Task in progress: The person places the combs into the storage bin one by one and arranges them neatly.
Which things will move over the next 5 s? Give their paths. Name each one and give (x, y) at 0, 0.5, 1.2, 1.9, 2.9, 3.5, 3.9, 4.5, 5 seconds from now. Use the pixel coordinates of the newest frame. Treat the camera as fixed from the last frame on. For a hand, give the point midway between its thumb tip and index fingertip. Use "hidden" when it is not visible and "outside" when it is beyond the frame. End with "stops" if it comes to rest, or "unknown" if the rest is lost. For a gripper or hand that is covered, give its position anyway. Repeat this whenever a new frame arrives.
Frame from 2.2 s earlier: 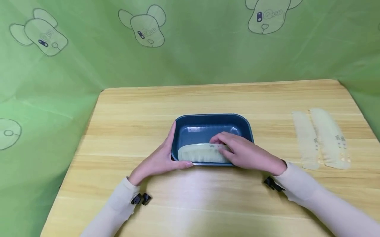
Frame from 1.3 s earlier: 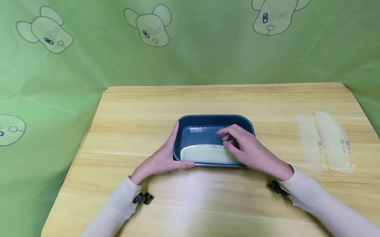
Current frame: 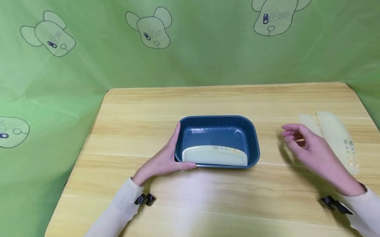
pale translucent comb: (310, 124) (310, 124) (310, 124) (309, 140) (300, 140) (291, 132) (272, 137) (252, 140) (237, 141)
right hand: (291, 133) (304, 134) (317, 141) (316, 141) (312, 136) (303, 130) (288, 132) (268, 135) (253, 136)

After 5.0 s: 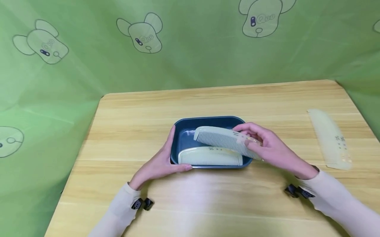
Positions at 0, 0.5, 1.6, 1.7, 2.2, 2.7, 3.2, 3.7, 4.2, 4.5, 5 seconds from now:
pale translucent comb: (228, 140) (218, 142) (210, 155) stops
right hand: (246, 135) (235, 137) (224, 146) (224, 146) (225, 148) (224, 141) (247, 130) (288, 125) (316, 126) (330, 131) (336, 137)

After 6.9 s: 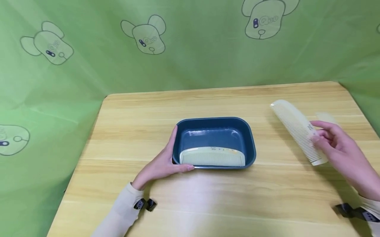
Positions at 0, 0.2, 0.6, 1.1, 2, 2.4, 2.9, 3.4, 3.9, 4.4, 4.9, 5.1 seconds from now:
pale translucent comb: (299, 131) (290, 130) (275, 129) (250, 132) (228, 139) (218, 143) (209, 153) (211, 155) stops
right hand: (318, 129) (310, 128) (295, 127) (272, 129) (246, 133) (234, 137) (225, 142) (225, 146) (225, 149) (224, 147) (233, 141) (239, 140)

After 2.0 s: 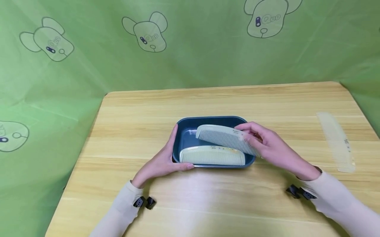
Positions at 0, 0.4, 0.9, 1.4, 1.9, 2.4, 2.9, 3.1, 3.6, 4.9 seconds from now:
pale translucent comb: (229, 138) (219, 142) (210, 152) (211, 154) stops
right hand: (247, 132) (235, 137) (225, 142) (226, 145) (225, 148) (225, 146) (233, 140) (240, 139) (264, 136) (332, 135)

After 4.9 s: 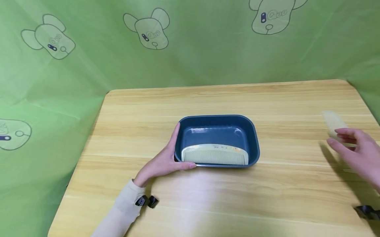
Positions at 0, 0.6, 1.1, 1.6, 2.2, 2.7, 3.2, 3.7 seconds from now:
pale translucent comb: (337, 127) (337, 127) (341, 138) (338, 136) (318, 131) (312, 124) (292, 123) (270, 128)
right hand: (338, 134) (353, 140) (354, 140) (354, 133) (335, 131) (330, 122) (315, 123) (290, 126)

